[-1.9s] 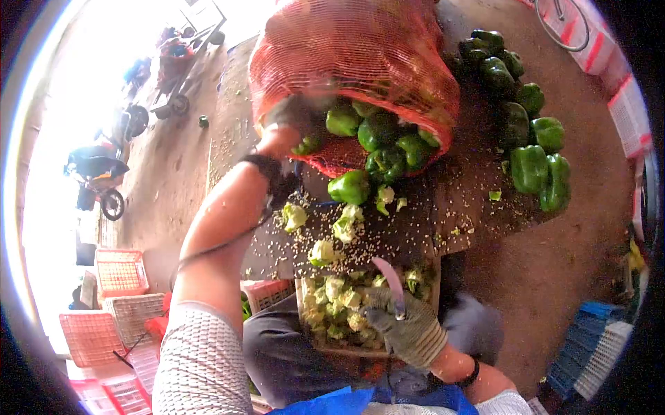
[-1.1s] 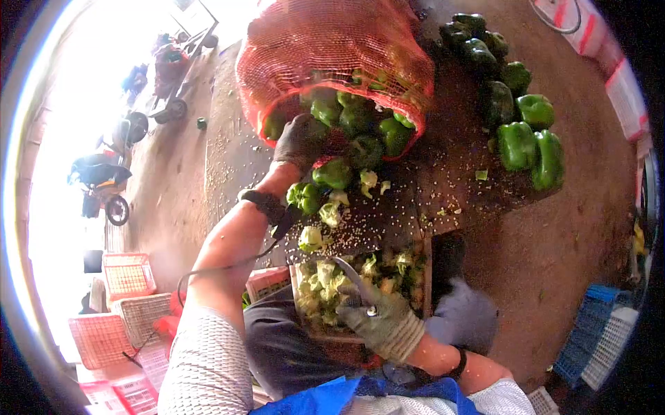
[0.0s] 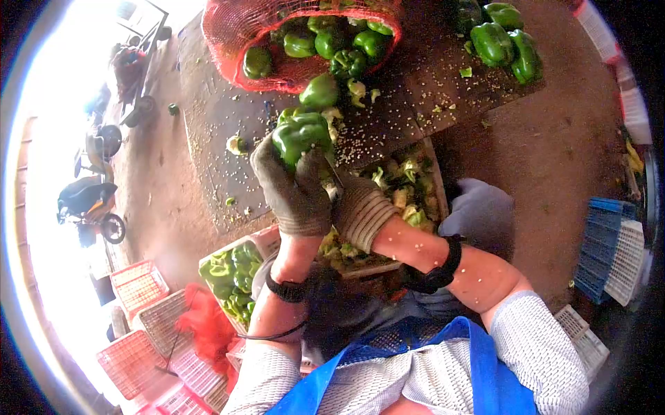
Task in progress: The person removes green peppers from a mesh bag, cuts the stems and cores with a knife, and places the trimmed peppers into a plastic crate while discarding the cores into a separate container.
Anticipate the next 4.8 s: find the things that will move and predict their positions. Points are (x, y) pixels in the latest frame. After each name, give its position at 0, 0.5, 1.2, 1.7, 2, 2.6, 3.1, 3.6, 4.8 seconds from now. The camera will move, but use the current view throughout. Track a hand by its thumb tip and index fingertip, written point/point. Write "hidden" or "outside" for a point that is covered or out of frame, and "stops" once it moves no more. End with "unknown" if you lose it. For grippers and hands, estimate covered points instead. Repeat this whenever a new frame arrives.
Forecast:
curved knife: (328, 176) (355, 150) (353, 145) (394, 105) (368, 118) (248, 271) (236, 310) (229, 335) (222, 365)
large green pepper: (301, 136) (290, 161) (335, 178) (261, 155) (241, 168) (232, 311) (254, 315) stops
green pepper half: hidden hidden hidden (383, 157) (364, 167) (274, 294) (239, 343) (241, 355) (236, 371)
left hand: (308, 149)/(283, 133) (250, 155)/(286, 143) (302, 165)/(336, 154) (229, 154)/(259, 139) (208, 171)/(236, 150) (226, 312)/(227, 310) (249, 364)/(237, 360) (230, 363)/(232, 351) (259, 376)/(232, 363)
right hand: (312, 195)/(304, 163) (332, 193)/(337, 161) (327, 197)/(333, 168) (386, 174)/(365, 152) (372, 181)/(362, 168) (273, 302)/(285, 292) (249, 343)/(255, 333) (242, 357)/(246, 342) (232, 384)/(236, 372)

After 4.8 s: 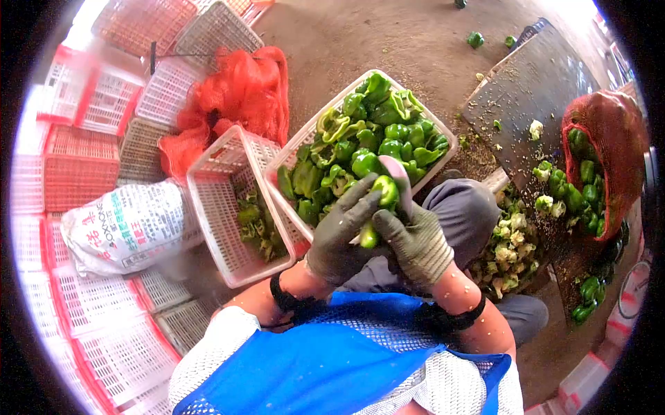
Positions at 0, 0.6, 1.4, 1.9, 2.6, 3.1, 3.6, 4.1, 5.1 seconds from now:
curved knife: (399, 182) (481, 198) (528, 231) (571, 244) (569, 268) (595, 282) (588, 263) (587, 264) (560, 276)
large green pepper: (365, 163) (365, 163) (394, 153) (529, 271) (518, 287) (589, 275) (583, 254) (580, 255) (378, 187)
green pepper half: (380, 202) (329, 129) hidden hidden hidden hidden hidden hidden hidden
left hand: (387, 239)/(375, 185) (331, 146)/(334, 129) (398, 167)/(398, 146) (509, 301)/(544, 257) (516, 312)/(525, 286) (584, 275)/(592, 253) (577, 274)/(580, 258) (588, 239)/(585, 232) (394, 210)/(379, 171)
right hand: (375, 213)/(374, 202) (462, 215)/(449, 211) (506, 241)/(496, 231) (567, 274)/(550, 220) (554, 280)/(558, 254) (582, 286)/(597, 267) (585, 263)/(581, 250) (579, 260)/(583, 249) (543, 295)/(519, 266)

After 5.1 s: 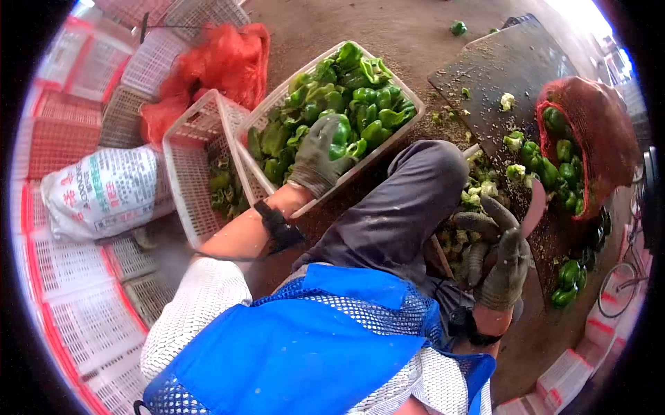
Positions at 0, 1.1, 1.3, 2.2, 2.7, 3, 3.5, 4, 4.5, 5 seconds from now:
curved knife: (534, 207) (550, 231) (556, 246) (557, 227) (543, 205) (572, 214) (570, 216) (566, 220) (576, 234) (562, 224)
lobed green pepper: (531, 156) (531, 156) (531, 161) (559, 218) (567, 146) (555, 195) (565, 211) (558, 219) (563, 228) (541, 222)
left hand: (353, 157)/(338, 116) (549, 167)/(559, 161) (525, 170)/(536, 167) (554, 237)/(571, 213) (570, 111)/(577, 141) (563, 172)/(554, 195) (566, 219)/(565, 197) (569, 213)/(560, 207) (557, 139)/(568, 171) (332, 108)/(330, 122)
right hand: (516, 225)/(484, 201) (541, 229)/(536, 221) (553, 243)/(547, 234) (543, 224)/(548, 215) (530, 205)/(537, 191) (557, 207)/(558, 200) (560, 212)/(569, 206) (554, 219)/(565, 212) (557, 229)/(562, 218) (536, 227)/(543, 215)

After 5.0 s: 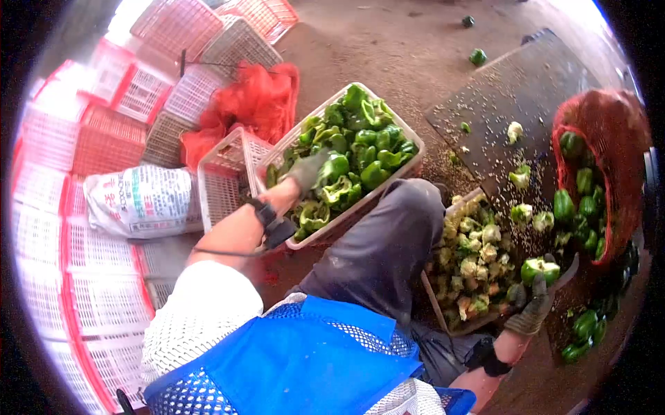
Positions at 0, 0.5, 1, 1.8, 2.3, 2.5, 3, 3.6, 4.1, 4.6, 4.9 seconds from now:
curved knife: (566, 274) (557, 264) (569, 279) (585, 279) (561, 276) (562, 270) (571, 282) (570, 281) (553, 284) (551, 263) (549, 250)
lobed green pepper: (539, 272) (529, 264) (548, 277) (571, 263) (553, 272) (556, 269) (561, 279) (559, 280) (549, 287) (521, 269) (538, 258)
left hand: (325, 151)/(328, 164) (287, 113)/(290, 119) (561, 264)/(550, 278) (548, 270)/(567, 239) (548, 268)/(539, 266) (548, 275)/(548, 270) (542, 285)/(550, 274) (543, 280)/(548, 271) (552, 284)/(544, 289) (517, 268)/(519, 266) (534, 247)/(535, 248)
right hand: (531, 279)/(546, 262) (528, 261)/(535, 252) (531, 271)/(571, 257) (574, 274)/(578, 256) (547, 266)/(564, 256) (540, 270)/(568, 255) (549, 276)/(578, 264) (547, 278)/(576, 266) (530, 285)/(558, 269) (511, 272)/(525, 262) (524, 258)/(550, 245)

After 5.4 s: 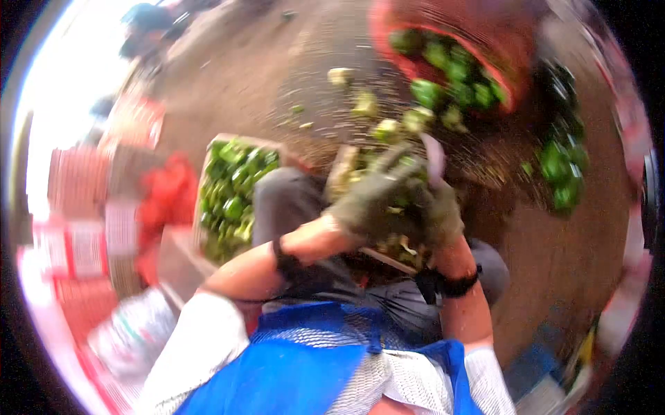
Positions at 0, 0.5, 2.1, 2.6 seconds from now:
curved knife: (433, 158) (368, 193) (512, 115) (514, 109)
lobed green pepper: (412, 171) (211, 239) hidden hidden
left hand: (404, 210)/(418, 162) (219, 241)/(202, 230) (450, 131)/(462, 135) (431, 23)/(425, 13)
right hand: (410, 182)/(410, 157) (357, 216)/(351, 198) (486, 124)/(481, 120) (499, 113)/(492, 110)

